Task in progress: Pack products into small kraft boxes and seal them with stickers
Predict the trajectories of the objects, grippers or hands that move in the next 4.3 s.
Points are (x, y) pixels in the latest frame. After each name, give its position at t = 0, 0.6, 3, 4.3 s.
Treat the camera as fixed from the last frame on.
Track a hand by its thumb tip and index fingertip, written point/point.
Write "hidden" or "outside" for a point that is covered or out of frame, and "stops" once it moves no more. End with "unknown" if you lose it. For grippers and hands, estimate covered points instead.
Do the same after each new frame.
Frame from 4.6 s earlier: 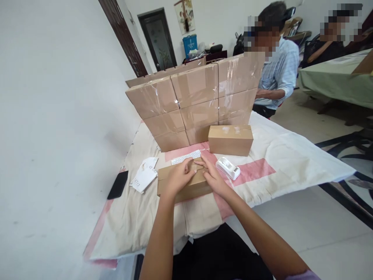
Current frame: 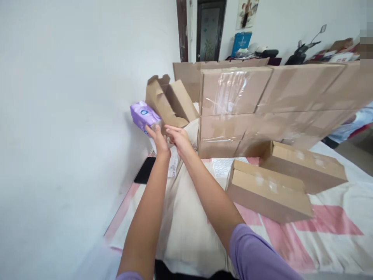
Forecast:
small kraft box: (170, 103) (201, 205) (202, 194) (241, 216)
purple tissue pack: (146, 117) (195, 236) (194, 226) (147, 248)
left hand: (154, 128)/(144, 126) (220, 257)/(198, 234) (186, 185)/(179, 172) (164, 265)/(165, 221)
right hand: (166, 129)/(164, 126) (244, 265)/(231, 252) (360, 217)/(358, 208) (262, 262)/(267, 245)

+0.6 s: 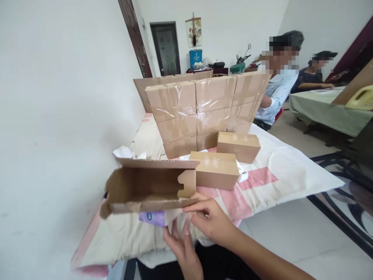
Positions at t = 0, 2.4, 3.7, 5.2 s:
small kraft box: (152, 187) (169, 187) (190, 188) (194, 194)
purple tissue pack: (159, 218) (163, 214) (105, 232) (194, 187)
left hand: (180, 225)/(163, 217) (151, 182)/(145, 174) (116, 232)/(123, 208) (181, 180)/(172, 184)
right hand: (186, 216)/(177, 211) (257, 164)/(254, 159) (206, 215)/(205, 200) (202, 213)/(215, 203)

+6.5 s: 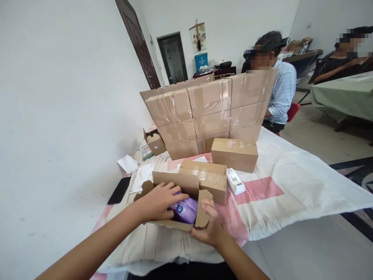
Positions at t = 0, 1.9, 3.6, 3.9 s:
small kraft box: (173, 202) (163, 218) (170, 215) (170, 215)
left hand: (172, 212)/(188, 200) (141, 223)/(128, 204) (164, 225)/(161, 208) (165, 224)/(161, 208)
right hand: (190, 226)/(202, 208) (189, 214)/(182, 204) unknown

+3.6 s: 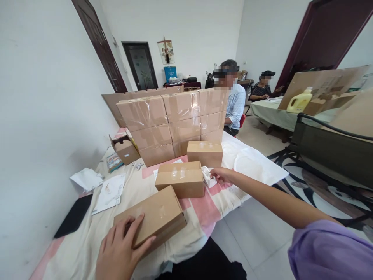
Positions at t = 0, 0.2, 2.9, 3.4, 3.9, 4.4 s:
clear tape strip: hidden hidden (204, 185) (190, 196) (171, 211) (159, 222)

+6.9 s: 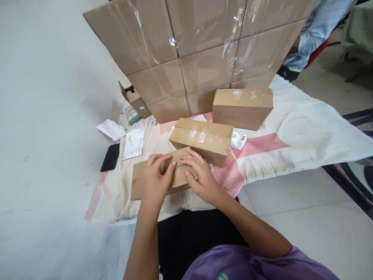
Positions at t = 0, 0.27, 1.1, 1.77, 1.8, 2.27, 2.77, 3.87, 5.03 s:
small kraft box: (202, 139) (202, 139) (202, 139) (169, 144) (166, 146) (160, 146) (170, 152) (175, 161) (305, 122)
small kraft box: (242, 108) (242, 108) (242, 108) (242, 108) (242, 108) (242, 108) (242, 108) (176, 131) outside
small kraft box: (163, 174) (164, 173) (148, 186) (169, 177) (172, 178) (174, 182) (174, 190) (175, 206) (243, 160)
clear tape strip: (175, 163) (176, 162) (162, 179) (176, 179) (178, 179) (179, 186) (181, 193) (183, 207) (230, 167)
left hand: (175, 161)/(172, 156) (175, 162)/(172, 157) (155, 184)/(160, 176) (134, 177)/(133, 167) (136, 175)/(133, 165) (137, 173)/(135, 159) (138, 177)/(140, 162) (151, 199)/(151, 181) unknown
right hand: (187, 172)/(179, 163) (187, 174)/(180, 165) (188, 198)/(179, 170) (194, 157)/(191, 135) (194, 156)/(189, 137) (185, 147)/(190, 135) (208, 141)/(204, 124) (197, 143)/(195, 124) outside

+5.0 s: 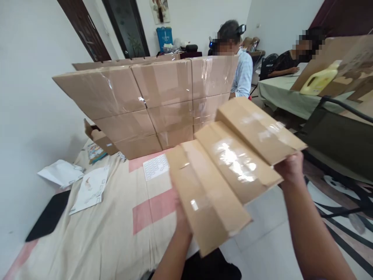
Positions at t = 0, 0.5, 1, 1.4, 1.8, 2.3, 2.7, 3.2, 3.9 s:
small kraft box: (236, 162) (277, 157) (268, 146) (268, 150) (245, 134) (224, 126) stops
small kraft box: (261, 130) (276, 133) (238, 119) (234, 115) (234, 115) hidden hidden hidden hidden
small kraft box: (207, 194) (249, 176) (247, 171) (247, 171) (245, 172) (261, 164) (284, 175) (268, 156) (262, 149)
clear tape strip: (197, 204) (254, 178) (253, 174) (256, 173) (257, 173) hidden hidden hidden hidden
right hand: (285, 156)/(273, 135) (297, 152)/(303, 140) (250, 118)/(254, 108) (287, 187)/(290, 163) (252, 145)/(264, 134) (283, 197)/(281, 171) (295, 185)/(297, 166) (244, 134)/(257, 123) (246, 128)/(258, 120)

